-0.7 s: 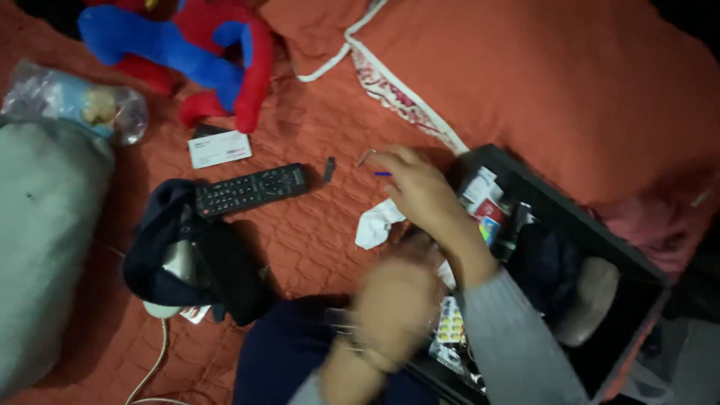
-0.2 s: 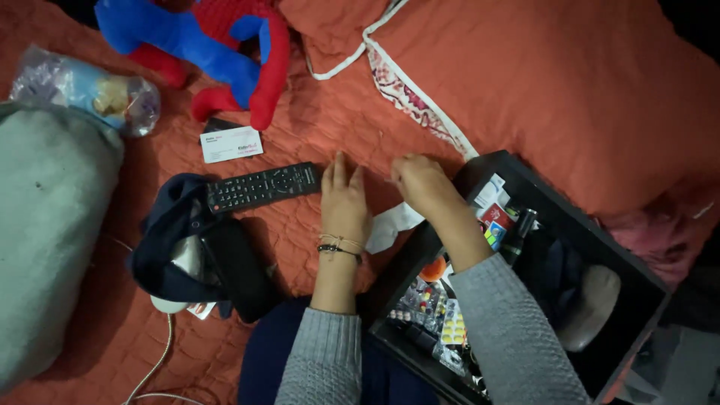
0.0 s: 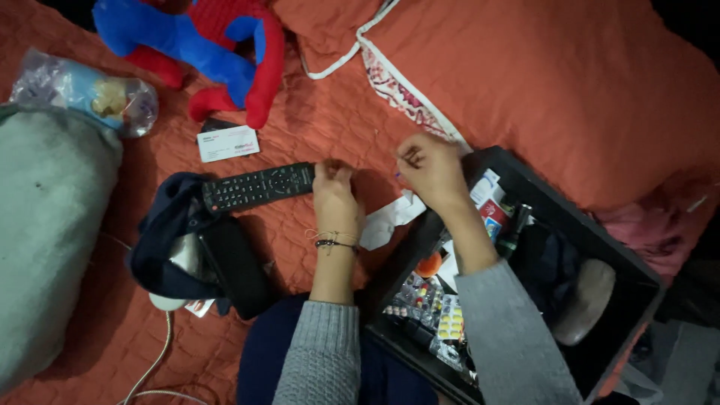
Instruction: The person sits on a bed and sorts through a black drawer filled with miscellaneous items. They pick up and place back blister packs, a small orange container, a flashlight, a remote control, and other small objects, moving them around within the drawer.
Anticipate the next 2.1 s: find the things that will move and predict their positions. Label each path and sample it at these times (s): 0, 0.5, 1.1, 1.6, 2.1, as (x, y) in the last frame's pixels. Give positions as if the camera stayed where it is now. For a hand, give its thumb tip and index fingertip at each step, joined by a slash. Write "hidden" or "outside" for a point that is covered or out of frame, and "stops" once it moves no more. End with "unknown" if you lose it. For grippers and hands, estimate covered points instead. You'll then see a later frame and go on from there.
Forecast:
crumpled white paper: (388, 220) (388, 220) (388, 220) (420, 229) outside
small metal and blue pins: (399, 170) (563, 346) (569, 382) hidden hidden
left hand: (352, 193)/(356, 173) (506, 319)/(521, 319) (416, 254)/(424, 259) (423, 266)/(416, 244) outside
right hand: (399, 168)/(400, 158) (563, 355)/(576, 349) (569, 389)/(577, 381) (544, 388)/(547, 367) outside

